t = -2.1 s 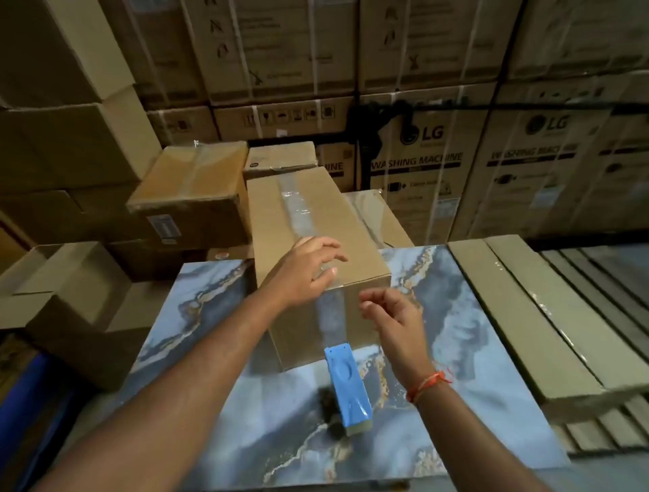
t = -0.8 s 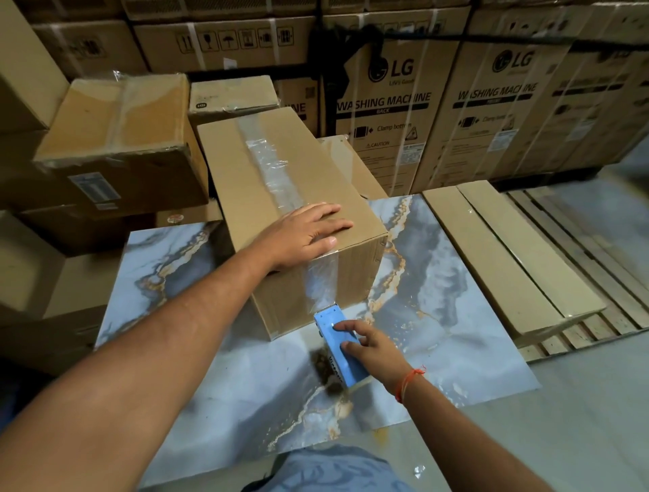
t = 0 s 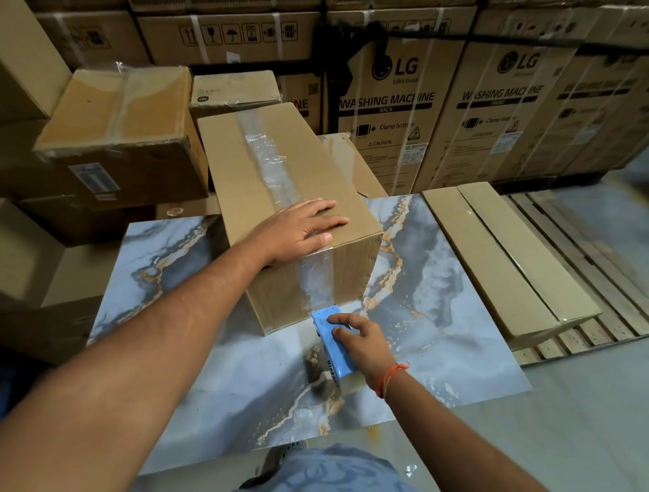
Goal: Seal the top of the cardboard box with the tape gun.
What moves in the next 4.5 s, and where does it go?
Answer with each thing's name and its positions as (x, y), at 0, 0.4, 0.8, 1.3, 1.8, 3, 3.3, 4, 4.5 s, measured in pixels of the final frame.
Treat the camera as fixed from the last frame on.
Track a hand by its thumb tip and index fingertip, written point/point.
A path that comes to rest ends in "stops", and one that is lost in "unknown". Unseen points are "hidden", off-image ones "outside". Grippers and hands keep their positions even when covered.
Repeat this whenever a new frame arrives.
blue tape gun with clear tape roll: (338, 347) (336, 341) (334, 338) (339, 338) (345, 346) (413, 338) (413, 348) stops
right hand: (335, 330)/(328, 323) (329, 321)/(323, 316) (327, 311)/(322, 307) (328, 308)/(332, 316) (342, 330)/(336, 322) (394, 350)/(400, 320) (348, 327)/(357, 296) (286, 268)/(324, 248) (286, 283)/(324, 276)

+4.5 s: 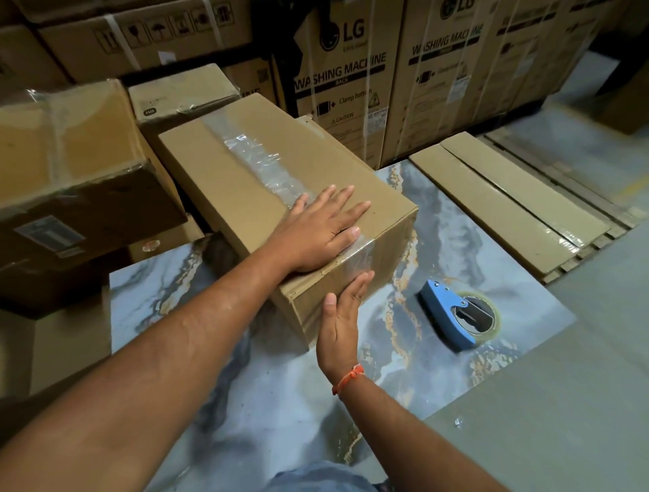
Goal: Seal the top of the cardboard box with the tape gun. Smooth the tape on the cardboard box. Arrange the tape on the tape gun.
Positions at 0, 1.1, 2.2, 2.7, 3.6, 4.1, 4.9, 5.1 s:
blue tape gun with clear tape roll: (458, 315) (458, 315) (458, 315) (444, 306) (446, 302) (428, 303) (448, 306) (453, 309)
left hand: (356, 227)/(366, 197) (356, 227)/(367, 197) (371, 234)/(369, 200) (409, 232)/(384, 209) (437, 303)/(428, 296) (440, 307)/(415, 296) (480, 318)/(458, 280) (504, 310)/(467, 282)
right hand: (332, 291)/(367, 271) (319, 278)/(359, 259) (371, 310)/(372, 289) (450, 326)/(449, 309) (475, 332)/(452, 313) (461, 333)/(459, 324) (504, 293)/(485, 281) (516, 286)/(508, 289)

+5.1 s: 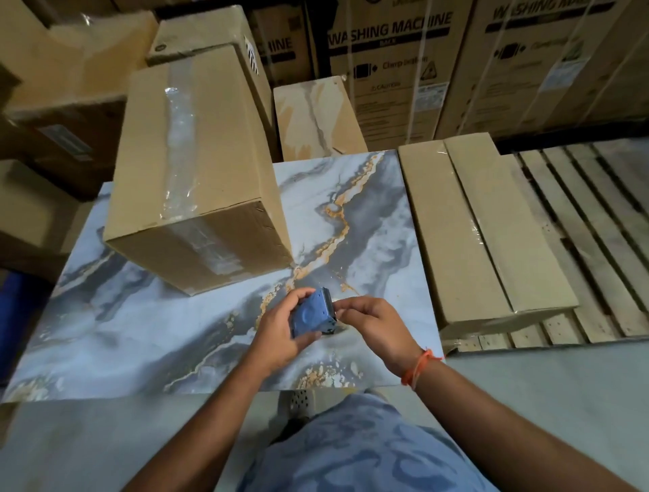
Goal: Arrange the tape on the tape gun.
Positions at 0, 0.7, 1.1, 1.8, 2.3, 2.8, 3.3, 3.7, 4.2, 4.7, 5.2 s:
blue tape gun with clear tape roll: (314, 313) (327, 314) (332, 310) (327, 306) (323, 308) (326, 301) (323, 299) (323, 300) (303, 305) (310, 307) (305, 296)
left hand: (328, 331)/(315, 292) (342, 331)/(321, 292) (346, 330)/(323, 289) (342, 326)/(324, 286) (335, 327)/(318, 284) (327, 316)/(334, 309) (324, 311)/(342, 296) (331, 324)/(344, 311) (308, 327)/(326, 318) (315, 333)/(330, 326) (302, 319)/(324, 314)
right hand: (341, 314)/(329, 312) (353, 303)/(352, 306) (359, 293)/(362, 302) (360, 295)/(350, 278) (361, 298)/(350, 297) (361, 294)/(351, 293) (359, 288)/(354, 285) (354, 287)/(352, 286) (343, 293)/(339, 290) (338, 289)/(337, 286) (343, 279)/(341, 277)

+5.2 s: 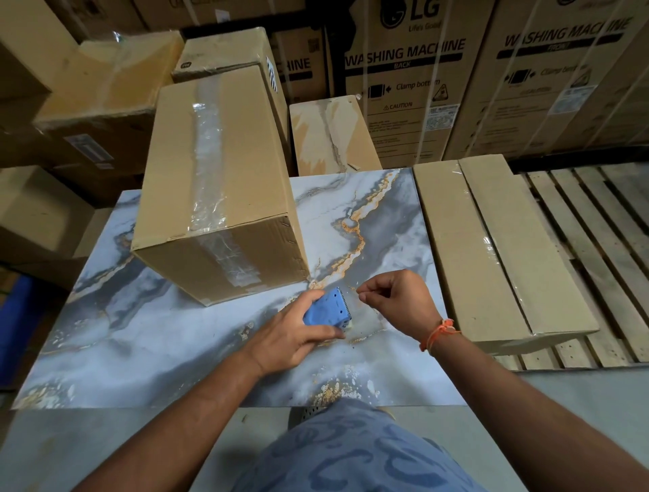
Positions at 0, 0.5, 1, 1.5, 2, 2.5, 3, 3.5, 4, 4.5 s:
blue tape gun with clear tape roll: (327, 311) (327, 309) (318, 313) (317, 309) (301, 317) (332, 324) (329, 321) (319, 323) stops
left hand: (321, 334)/(343, 330) (325, 337)/(342, 331) (310, 340)/(332, 335) (311, 338)/(330, 331) (290, 343)/(311, 341) (329, 343)/(346, 342) (349, 339)/(359, 338) (355, 288)/(362, 274) (363, 293)/(366, 294) (360, 291)/(361, 294)
right hand: (364, 295)/(361, 293) (369, 296)/(367, 294) (376, 287)/(373, 285) (389, 289)/(385, 287) (418, 279)/(412, 276) (434, 293)/(431, 289) (420, 295)/(413, 288) (391, 298)/(389, 278) (377, 302)/(382, 277) (358, 314)/(378, 308)

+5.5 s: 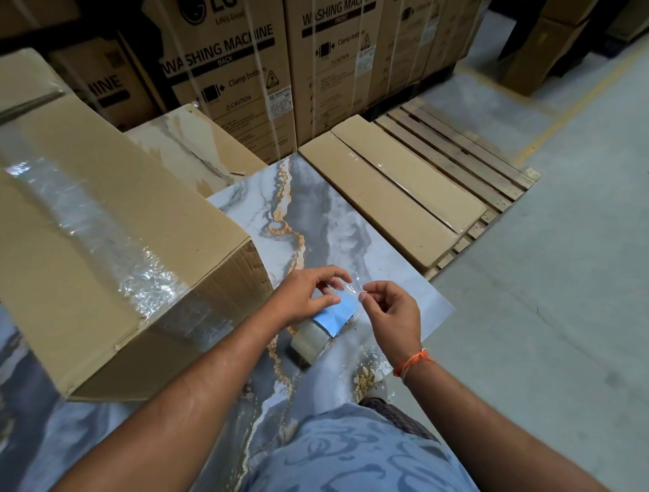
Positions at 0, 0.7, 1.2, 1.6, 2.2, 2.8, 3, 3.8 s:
blue tape gun with clear tape roll: (324, 325) (324, 325) (324, 325) (324, 325) (324, 325) (324, 325) (321, 327) (332, 305)
left hand: (338, 301)/(348, 281) (337, 294)/(341, 288) (327, 305)/(331, 303) (328, 297)/(332, 299) (326, 308)/(337, 306) (326, 310)/(333, 311) (327, 310)/(333, 309) (351, 326)/(355, 315)
right hand: (364, 295)/(364, 290) (355, 311)/(352, 297) (347, 319)/(346, 315) (346, 323)/(342, 320) (351, 329)/(341, 325) (349, 319)/(343, 318) (348, 323)/(342, 318) (394, 317)/(387, 306)

